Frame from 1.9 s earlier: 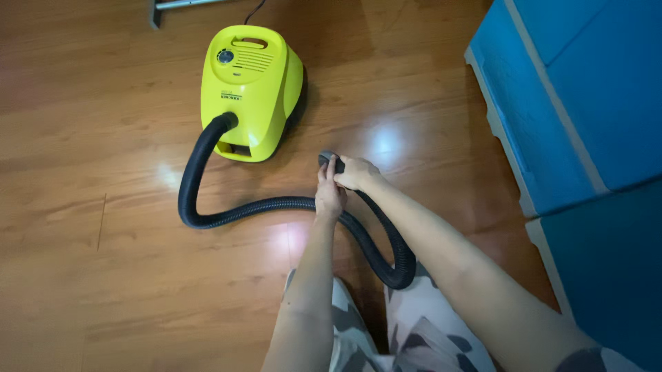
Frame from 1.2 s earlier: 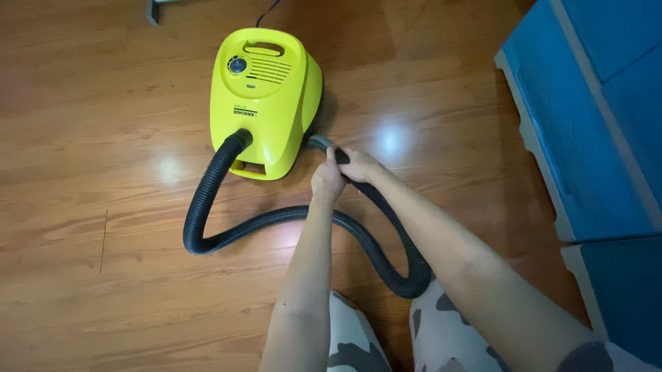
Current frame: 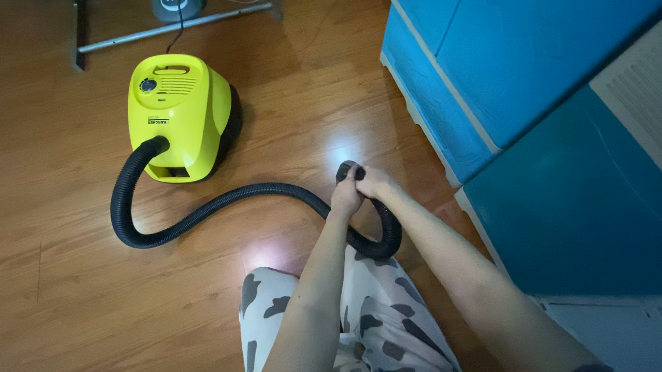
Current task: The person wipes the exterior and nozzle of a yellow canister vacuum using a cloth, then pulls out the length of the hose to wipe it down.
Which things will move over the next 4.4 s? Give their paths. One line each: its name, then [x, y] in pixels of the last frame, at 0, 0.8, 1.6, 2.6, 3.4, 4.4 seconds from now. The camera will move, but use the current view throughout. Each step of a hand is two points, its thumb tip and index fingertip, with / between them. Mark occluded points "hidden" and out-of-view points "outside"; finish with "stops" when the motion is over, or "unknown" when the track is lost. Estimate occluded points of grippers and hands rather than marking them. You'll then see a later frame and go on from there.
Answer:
black ribbed vacuum hose with handle: [290, 190] [286, 190] [279, 183] [248, 171] [245, 198] [250, 200]
left hand: [363, 192]/[357, 165] [348, 191]/[344, 168] [337, 182]/[328, 157] [301, 180]/[286, 164] [294, 190]/[285, 183] [305, 194]/[297, 179]
right hand: [352, 180]/[363, 175] [342, 165]/[348, 150] [335, 173]/[344, 156] [288, 171]/[288, 145] [291, 189]/[284, 178] [312, 201]/[303, 192]

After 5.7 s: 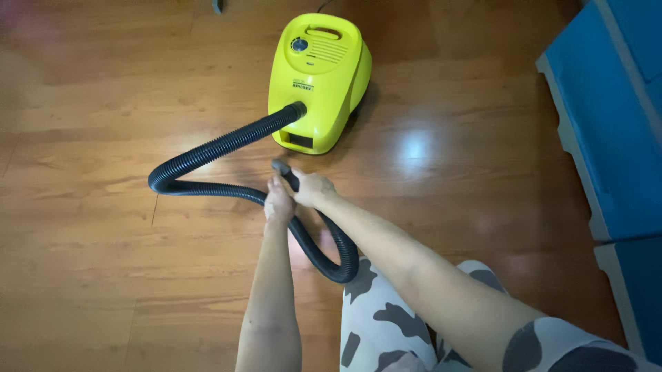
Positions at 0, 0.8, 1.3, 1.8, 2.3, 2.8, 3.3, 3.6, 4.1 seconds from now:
black ribbed vacuum hose with handle: [246, 193] [288, 178] [318, 158] [317, 148] [319, 157] [357, 153] [370, 169] [365, 163] [355, 150]
left hand: [291, 195]/[271, 169] [342, 163]/[345, 137] [362, 160]/[351, 141] [357, 145]/[338, 123] [360, 152]/[350, 127] [410, 149]/[406, 135] [428, 170]/[431, 144] [411, 160]/[414, 137] [398, 158]/[394, 127]
right hand: [291, 193]/[292, 167] [364, 153]/[368, 139] [369, 152]/[375, 143] [353, 135]/[358, 127] [368, 144]/[363, 120] [415, 148]/[413, 142] [440, 165]/[439, 154] [427, 160]/[424, 148] [408, 149]/[408, 129]

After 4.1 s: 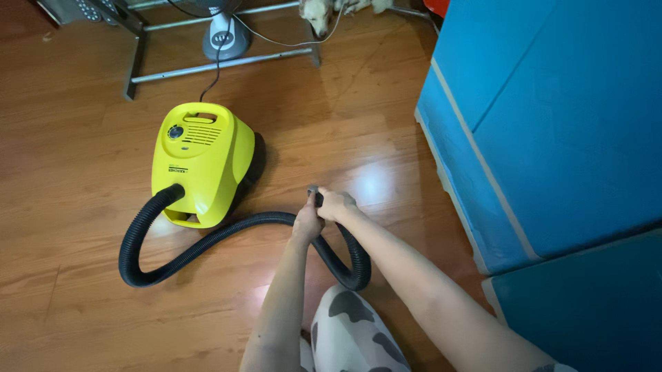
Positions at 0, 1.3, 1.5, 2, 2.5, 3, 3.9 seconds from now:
black ribbed vacuum hose with handle: [274, 217] [255, 212] [247, 213] [277, 199] [284, 198] [283, 206] [268, 201]
left hand: [318, 218]/[311, 190] [295, 187]/[285, 158] [290, 180]/[285, 152] [326, 180]/[329, 154] [344, 198]/[353, 172] [334, 210]/[334, 184] [310, 184]/[315, 159]
right hand: [320, 211]/[320, 192] [292, 170]/[290, 148] [288, 158]/[286, 140] [335, 156]/[341, 140] [352, 188]/[362, 167] [354, 202]/[356, 180] [340, 183]/[347, 163]

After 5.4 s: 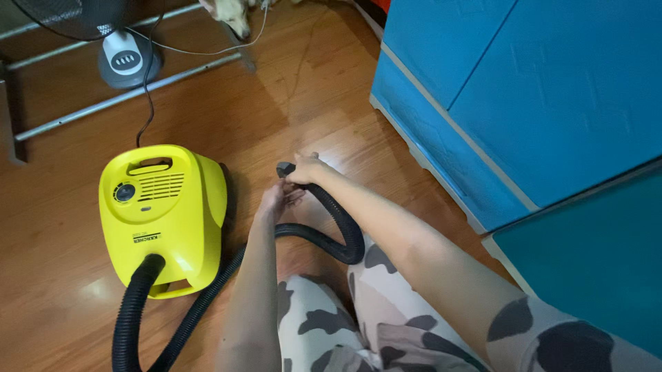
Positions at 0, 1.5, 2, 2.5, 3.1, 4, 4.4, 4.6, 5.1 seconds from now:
black ribbed vacuum hose with handle: [290, 229] [300, 223] [296, 234] [341, 225] [325, 226] [311, 225] [286, 232] [284, 241] [274, 239]
left hand: [281, 177]/[297, 183] [383, 148]/[389, 140] [370, 136]/[373, 133] [346, 136]/[349, 133] [298, 139]/[297, 137] [308, 174]/[305, 172] [331, 184]/[323, 162] [328, 190]/[314, 166] [248, 219]/[228, 193]
right hand: [286, 181]/[297, 153] [381, 158]/[393, 129] [370, 137]/[379, 113] [355, 129]/[364, 104] [316, 141]/[311, 115] [330, 170]/[322, 153] [346, 184]/[334, 156] [335, 192]/[326, 163] [291, 190]/[272, 178]

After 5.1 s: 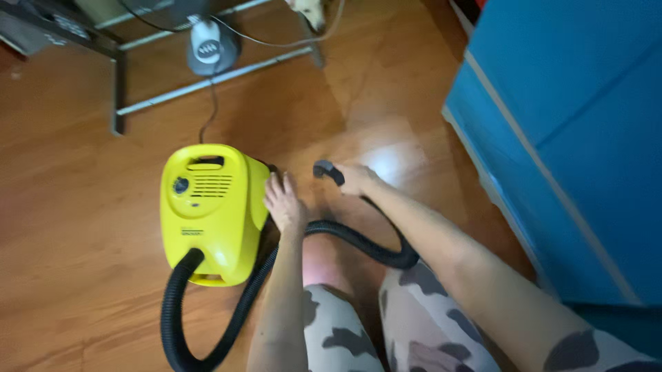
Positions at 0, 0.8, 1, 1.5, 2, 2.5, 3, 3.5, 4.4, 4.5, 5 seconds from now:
black ribbed vacuum hose with handle: [316, 226] [314, 226] [315, 230] [318, 235] [329, 236] [321, 238] [325, 238] [328, 246] [304, 256] [304, 255] [310, 253]
yellow canister vacuum: [214, 212] [214, 212] [214, 212] [214, 212] [214, 212] [214, 212] [214, 212] [214, 212] [214, 212] [224, 254] [232, 238]
left hand: [296, 203]/[285, 175] [298, 188]/[282, 158] [297, 190]/[280, 162] [284, 188]/[273, 168] [286, 187]/[271, 170] [283, 190]/[271, 180] [282, 187]/[271, 180] [292, 212]/[279, 207] [266, 246]/[228, 247] [262, 245]/[227, 245] [256, 234]/[225, 231]
right hand: [341, 185]/[326, 169] [297, 177]/[287, 151] [295, 180]/[284, 156] [282, 178]/[271, 163] [276, 180]/[269, 172] [263, 184]/[263, 180] [262, 174]/[274, 176] [295, 209]/[289, 191] [306, 215]/[303, 203] [304, 213]/[300, 200] [304, 200]/[302, 185]

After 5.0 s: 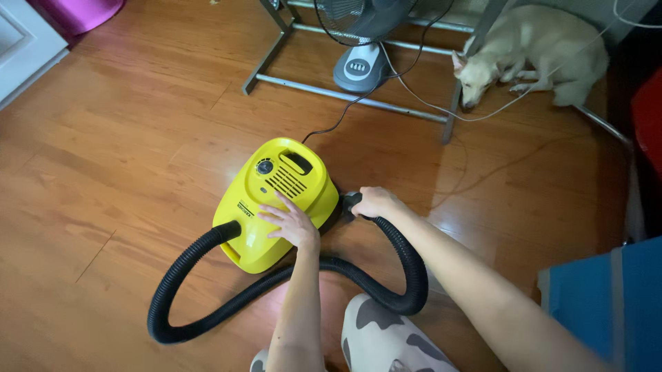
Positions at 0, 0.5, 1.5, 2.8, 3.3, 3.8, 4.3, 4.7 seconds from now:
black ribbed vacuum hose with handle: [326, 263] [291, 245] [258, 210] [265, 241] [228, 237] [202, 236] [200, 232] [192, 231]
yellow canister vacuum: [275, 204] [300, 155] [293, 113] [277, 113] stops
left hand: [295, 212]/[275, 191] [324, 170]/[304, 147] [315, 141]/[294, 106] [260, 208]/[259, 200] [247, 225]/[242, 217] [233, 218]/[220, 209] [232, 206]/[215, 198] [223, 210]/[203, 205]
right hand: [356, 214]/[363, 201] [357, 195]/[366, 185] [326, 160]/[333, 154] [261, 188]/[267, 177] [249, 185]/[255, 175] [236, 181]/[242, 158] [231, 172]/[235, 149] [226, 171]/[228, 148]

